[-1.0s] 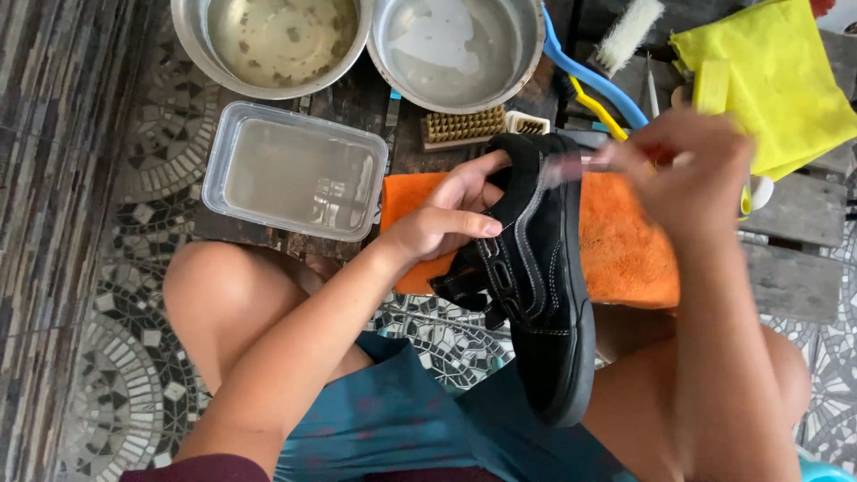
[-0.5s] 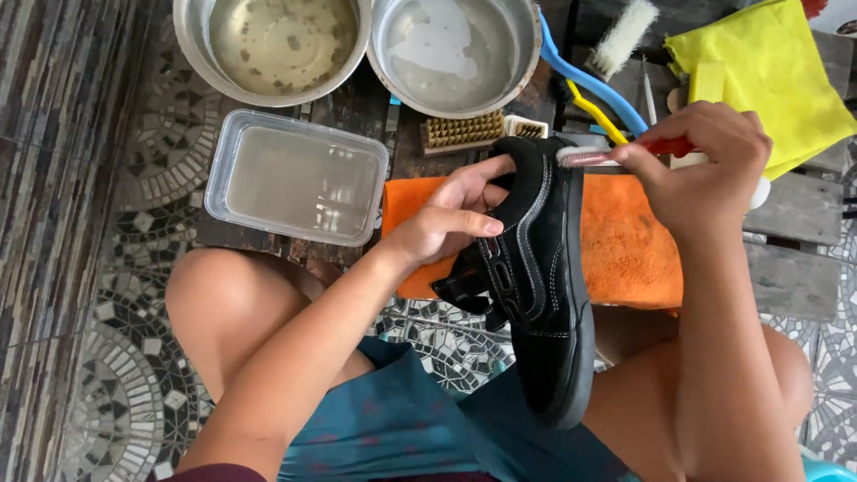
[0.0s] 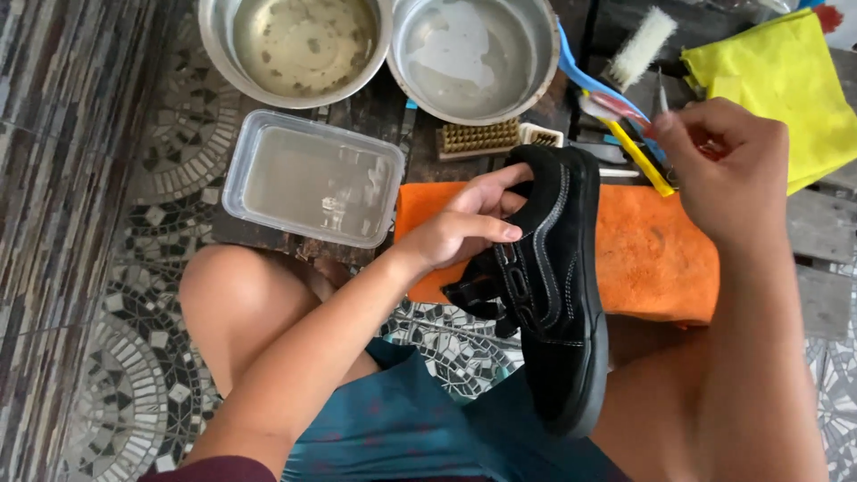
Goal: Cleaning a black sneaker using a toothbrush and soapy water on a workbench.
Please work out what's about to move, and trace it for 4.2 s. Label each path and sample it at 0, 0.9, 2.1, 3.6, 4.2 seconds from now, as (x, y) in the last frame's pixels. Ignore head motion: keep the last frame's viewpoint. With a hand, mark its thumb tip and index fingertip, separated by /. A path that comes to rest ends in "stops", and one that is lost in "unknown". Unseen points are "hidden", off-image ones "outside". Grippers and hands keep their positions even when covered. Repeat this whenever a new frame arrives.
red toothbrush: (643, 122) (555, 84) (589, 102) (698, 202) (612, 230)
left hand: (520, 230)/(561, 178) (526, 221)/(552, 230) (524, 209)/(521, 225) (507, 229)/(503, 236) (517, 228)/(502, 239)
right hand: (661, 117)/(665, 143) (592, 91)/(561, 92) (630, 112)/(601, 110) (697, 187)/(718, 196) (578, 249)/(634, 228)

